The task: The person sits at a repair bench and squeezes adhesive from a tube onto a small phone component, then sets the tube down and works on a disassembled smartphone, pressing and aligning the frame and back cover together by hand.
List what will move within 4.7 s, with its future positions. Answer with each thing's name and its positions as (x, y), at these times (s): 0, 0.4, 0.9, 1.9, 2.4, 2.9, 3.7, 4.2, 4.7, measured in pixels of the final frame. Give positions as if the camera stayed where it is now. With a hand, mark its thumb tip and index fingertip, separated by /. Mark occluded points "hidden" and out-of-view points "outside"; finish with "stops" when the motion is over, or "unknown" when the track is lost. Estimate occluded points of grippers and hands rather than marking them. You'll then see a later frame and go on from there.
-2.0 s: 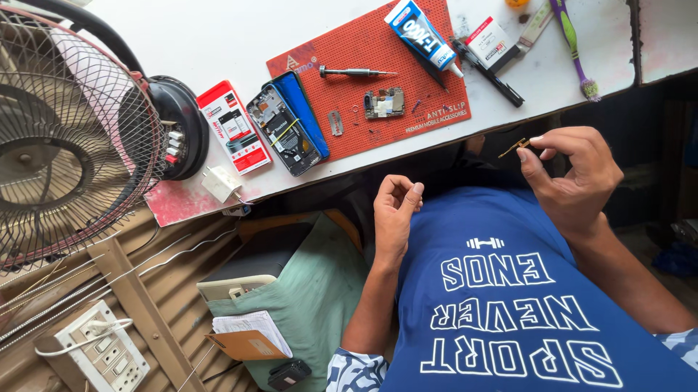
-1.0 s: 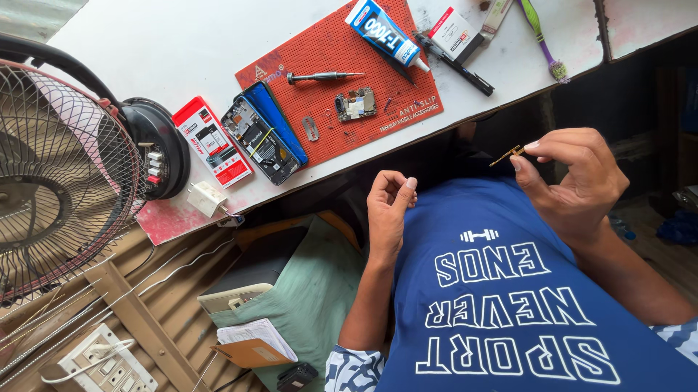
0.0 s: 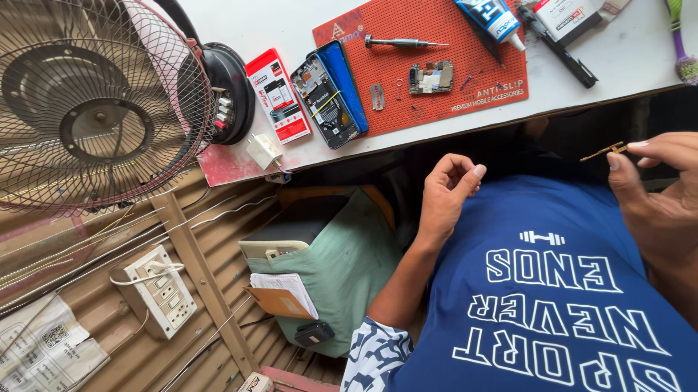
thin gold flex cable: (606, 150) (605, 150) (633, 166) outside outside outside outside (619, 149) (525, 130)
left hand: (481, 168)/(475, 173) (482, 168)/(476, 173) (521, 166)/(510, 170) outside (684, 205)/(689, 194) (690, 209)/(675, 204) (671, 184)/(657, 183) (541, 161)/(538, 163) (468, 165)/(466, 166)
right hand: (612, 160)/(636, 152) (612, 162)/(636, 156) (636, 173)/(662, 170) outside outside outside outside (622, 139)/(656, 134) (538, 126)/(552, 117)

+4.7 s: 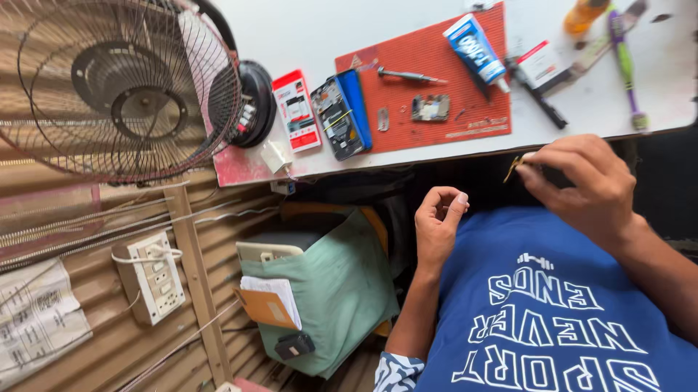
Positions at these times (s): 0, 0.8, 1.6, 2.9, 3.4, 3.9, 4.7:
thin gold flex cable: (513, 167) (464, 135) (460, 133) (485, 130) stops
left hand: (463, 196)/(462, 198) (377, 177)/(378, 179) (351, 168)/(349, 167) (379, 169)/(379, 169) (380, 170)/(381, 171) (384, 168)/(384, 168) (329, 162)/(324, 161)
right hand: (525, 166)/(536, 159) (491, 139)/(497, 137) (486, 140)/(492, 136) (499, 150)/(505, 138) (500, 134)/(501, 123) (531, 144)/(522, 135) (573, 165)/(567, 160)

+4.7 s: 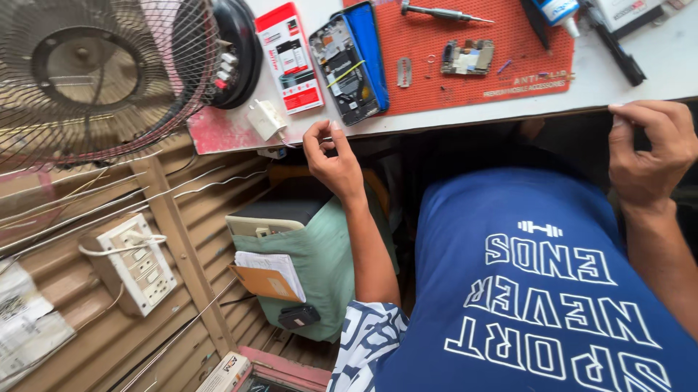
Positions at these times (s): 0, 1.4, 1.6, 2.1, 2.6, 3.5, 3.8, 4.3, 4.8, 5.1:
opened smartphone frame with yellow band: (344, 73) (344, 73) (344, 73) (344, 73) (344, 73) (354, 51) (341, 59) (339, 176) (504, 150) (536, 143)
left hand: (335, 125)/(328, 123) (393, 182)/(391, 181) (406, 195)/(403, 194) (465, 240)/(462, 242) (447, 235)/(445, 239) (389, 70)/(337, 60) (370, 80)/(327, 79) (361, 191)/(328, 179) (439, 167)/(415, 137) (349, 74)/(341, 63)
right hand: (626, 125)/(622, 118) (670, 144)/(668, 140) (680, 148)/(676, 145) (680, 153)/(678, 150) (605, 165)/(602, 164) (588, 195)/(588, 192) (596, 184)/(596, 182) (549, 166)/(546, 159) (530, 161)/(513, 149) (560, 158)/(548, 152)

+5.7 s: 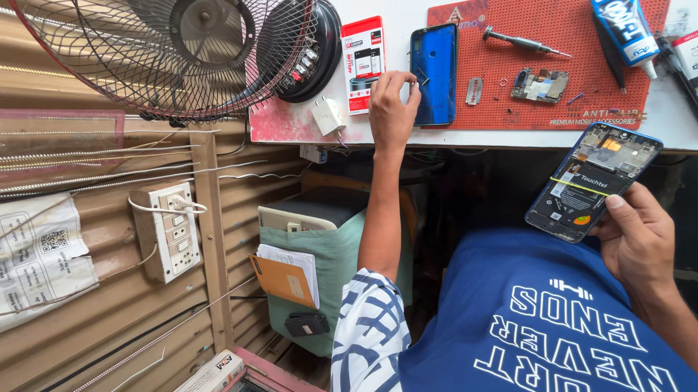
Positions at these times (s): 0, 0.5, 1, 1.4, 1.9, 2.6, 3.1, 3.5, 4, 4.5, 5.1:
opened smartphone frame with yellow band: (591, 182) (596, 175) (589, 165) (546, 143) (445, 72) (433, 76) stops
blue and white T-7000 glue tube: (625, 28) (625, 28) (625, 28) (625, 28) (625, 28) (625, 28) (626, 18) (678, 48) (627, 163) (509, 173) (475, 149)
small white glue cap: (650, 70) (650, 70) (650, 70) (650, 70) (650, 70) (650, 70) hidden hidden hidden (588, 189) (549, 175)
small thin silver phone component: (421, 83) (439, 121) (468, 185) (448, 191) (424, 204) (438, 197) (477, 195) (501, 213) (541, 244) (456, 218) (434, 191)
left hand: (417, 81)/(413, 75) (435, 133)/(432, 132) (474, 202)/(465, 227) (452, 205)/(440, 223) (423, 210)/(401, 205) (435, 200)/(414, 192) (473, 198)/(458, 183) (516, 201)/(515, 195) (537, 243)/(531, 241) (448, 206)/(485, 189) (423, 176)/(461, 155)
right hand: (616, 198)/(602, 187) (622, 188)/(606, 177) (615, 180)/(598, 168) (568, 148)/(569, 131) (449, 63)/(448, 43) (519, 87)/(521, 62) (628, 59)/(641, 34) (671, 102)/(658, 84) (642, 203)/(638, 167) (576, 198)/(584, 175) (555, 186)/(570, 169)

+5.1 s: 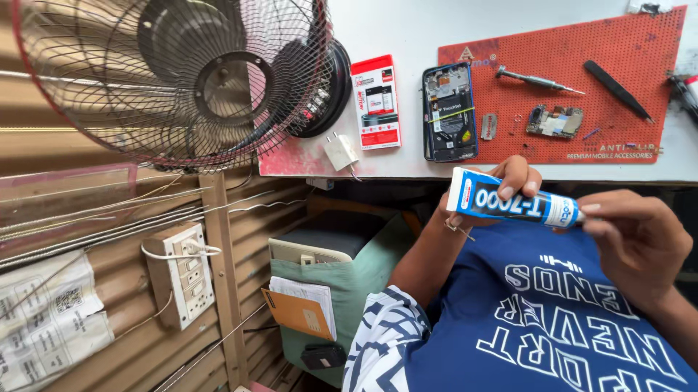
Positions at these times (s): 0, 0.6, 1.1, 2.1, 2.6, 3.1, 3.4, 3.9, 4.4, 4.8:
blue and white T-7000 glue tube: (513, 200) (467, 178) (532, 179) (691, 187) (684, 202) (689, 199) outside (674, 240) (670, 251) (671, 258)
small white glue cap: (582, 217) (613, 104) stops
small thin silver phone component: (460, 230) (431, 210) (507, 207) (518, 182) (525, 197) (511, 181) (526, 177) (535, 181) (537, 185) (537, 189)
left hand: (448, 214)/(487, 194) (427, 201)/(460, 168) (496, 200)/(496, 199) (512, 182)/(509, 171) (517, 196)/(518, 186) (509, 177)/(512, 170) (513, 178)/(519, 161) (521, 188)/(529, 170) (523, 193)/(529, 174) (523, 196)/(529, 179)
right hand: (583, 221)/(598, 204) (610, 119)/(616, 106) (549, 207)/(553, 163) (680, 195)/(667, 176) (682, 207)/(656, 186) outside/(650, 174) outside/(657, 178) (675, 249)/(645, 197) (661, 253)/(639, 207) (659, 255)/(636, 213)

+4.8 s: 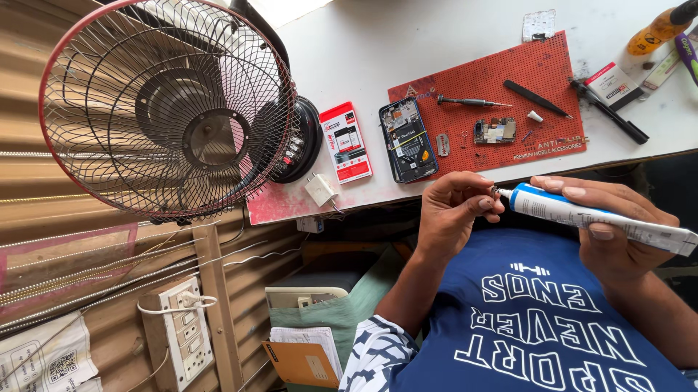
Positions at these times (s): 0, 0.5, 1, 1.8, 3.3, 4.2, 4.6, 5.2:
blue and white T-7000 glue tube: (600, 220) (597, 225) (623, 186) (630, 182) (606, 224) (596, 232) (592, 234) (587, 239)
small thin silver phone component: (494, 192) (494, 194) (485, 188) (485, 180) (492, 191) (490, 193) stops
left hand: (484, 199)/(485, 184) (485, 200)/(486, 183) (478, 196)/(483, 179) (475, 185)/(483, 168) (484, 196)/(483, 182) (482, 196)/(479, 182) stops
right hand: (592, 220)/(569, 191) (592, 224)/(567, 194) (667, 193)/(618, 178) (662, 180)/(613, 174) (600, 230)/(574, 192) (589, 242)/(563, 200) (586, 246)/(558, 205) (578, 249)/(551, 211)

